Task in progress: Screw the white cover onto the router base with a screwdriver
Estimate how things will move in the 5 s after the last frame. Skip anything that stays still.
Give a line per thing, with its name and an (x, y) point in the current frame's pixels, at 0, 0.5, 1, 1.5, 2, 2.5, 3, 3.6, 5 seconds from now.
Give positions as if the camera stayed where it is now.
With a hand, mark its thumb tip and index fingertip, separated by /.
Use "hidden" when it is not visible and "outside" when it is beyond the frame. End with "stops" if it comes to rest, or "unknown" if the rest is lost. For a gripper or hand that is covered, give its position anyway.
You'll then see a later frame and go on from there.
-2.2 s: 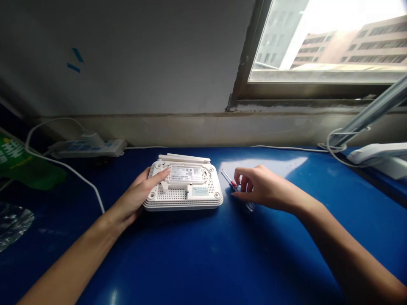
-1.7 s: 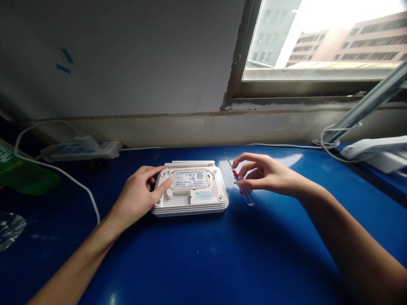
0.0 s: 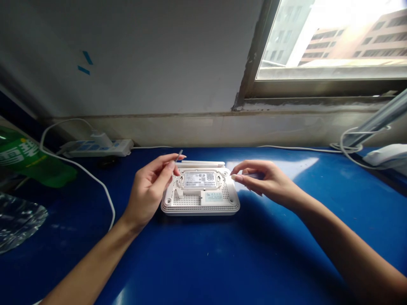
clear-handled screwdriver with red collar: (176, 168) (225, 181) (220, 183) (217, 190) (222, 197) (268, 169) (273, 177) (266, 168) (241, 165)
small black screw: hidden hidden hidden hidden hidden (251, 182) (251, 182) (241, 170) (224, 174)
left hand: (177, 162)/(182, 158) (197, 190)/(203, 186) (198, 193)/(211, 186) (205, 194)/(206, 194) (207, 198)/(201, 187) (206, 203)/(203, 174) (208, 210)/(203, 175) (206, 211)/(206, 179) (207, 213)/(207, 181)
right hand: (232, 178)/(231, 179) (232, 185)/(222, 180) (228, 189)/(218, 184) (223, 196)/(214, 188) (218, 205)/(211, 198) (266, 172)/(261, 171) (271, 179)/(268, 179) (264, 169)/(260, 168) (237, 170)/(234, 170)

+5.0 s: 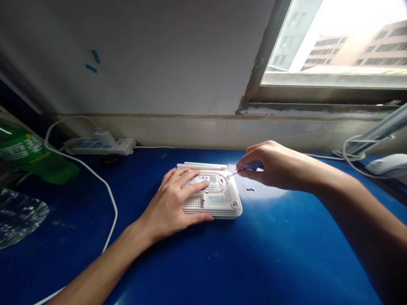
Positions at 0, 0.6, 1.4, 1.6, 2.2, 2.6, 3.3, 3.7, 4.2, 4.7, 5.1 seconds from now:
white router: (203, 192) (205, 197) (207, 203) stops
clear-handled screwdriver with red collar: (245, 169) (234, 165) (236, 172) (238, 175) (236, 173) (236, 173) (239, 175) (239, 174) (242, 174) (236, 176) (240, 177)
left hand: (209, 216)/(209, 183) (207, 224)/(210, 187) (207, 233)/(212, 191) stops
right hand: (240, 174)/(237, 174) (224, 167)/(225, 153) (238, 166)/(230, 153) (233, 167)/(230, 155) (240, 166)/(228, 150) (239, 167)/(227, 149) (233, 169)/(230, 159) (232, 169)/(231, 158) (237, 168)/(232, 156) (237, 169)/(230, 156) (238, 167)/(234, 159)

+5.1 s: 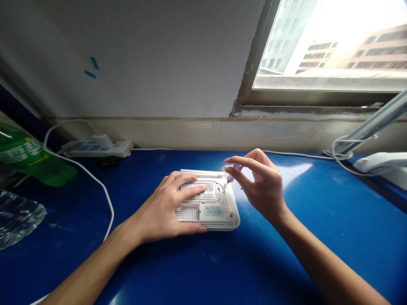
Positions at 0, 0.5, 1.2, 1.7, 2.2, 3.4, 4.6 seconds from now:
right hand: (229, 166)/(226, 158) (231, 167)/(222, 155) (226, 173)/(217, 158) (228, 171)/(222, 151) (225, 172)/(220, 158) (229, 172)/(220, 157) (228, 172)/(225, 157)

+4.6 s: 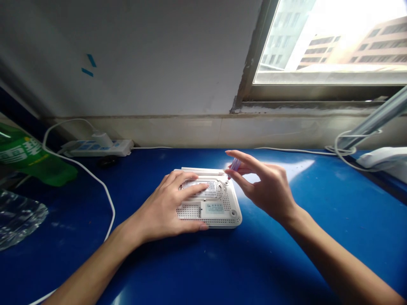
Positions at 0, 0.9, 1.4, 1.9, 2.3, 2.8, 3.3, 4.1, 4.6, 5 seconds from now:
clear-handled screwdriver with red collar: (233, 168) (229, 168) (228, 168) (229, 167) (228, 168) (228, 169) (252, 158) (253, 159) (245, 172) (241, 178)
small black screw: hidden hidden hidden hidden hidden hidden (244, 185) (240, 184) (235, 204) (233, 194)
left hand: (204, 227)/(207, 186) (205, 227)/(208, 186) (205, 227)/(208, 187) (205, 226)/(208, 186) (204, 226)/(208, 186) (204, 225)/(208, 185) (203, 225)/(207, 186) (204, 223)/(207, 185) (206, 220)/(207, 183) (210, 213)/(205, 179)
right hand: (228, 170)/(226, 154) (226, 169)/(222, 155) (226, 172)/(221, 157) (227, 172)/(223, 152) (228, 173)/(219, 157) (227, 173)/(221, 155) (245, 162)/(251, 139) (247, 164)/(254, 137) (240, 178)/(242, 145) (232, 189)/(232, 158)

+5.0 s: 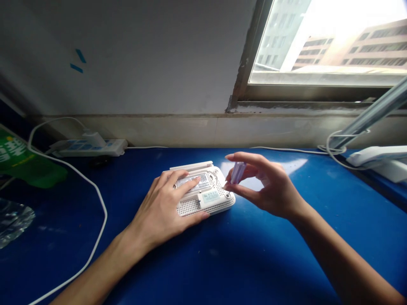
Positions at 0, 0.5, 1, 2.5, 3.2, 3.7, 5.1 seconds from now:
white router: (197, 191) (193, 200) stops
left hand: (205, 213)/(200, 178) (193, 199)/(197, 182) (189, 195)/(197, 181) stops
right hand: (227, 189)/(226, 158) (232, 173)/(222, 157) (234, 168)/(226, 151) (229, 172)/(226, 161) (234, 168)/(225, 155) (228, 172)/(222, 160) (231, 170)/(222, 158)

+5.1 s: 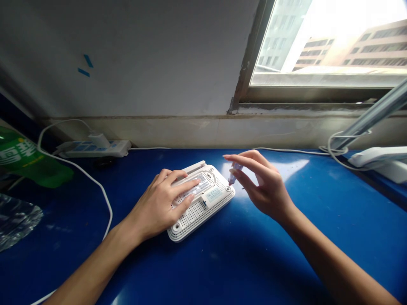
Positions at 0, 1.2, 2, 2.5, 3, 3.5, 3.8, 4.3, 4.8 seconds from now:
right hand: (233, 170)/(225, 158) (230, 173)/(226, 165) (229, 173)/(224, 163) (230, 176)/(224, 166) (230, 180)/(221, 166) (227, 180)/(221, 166) (229, 183)/(222, 173) (227, 179)/(222, 166) (226, 182)/(220, 161)

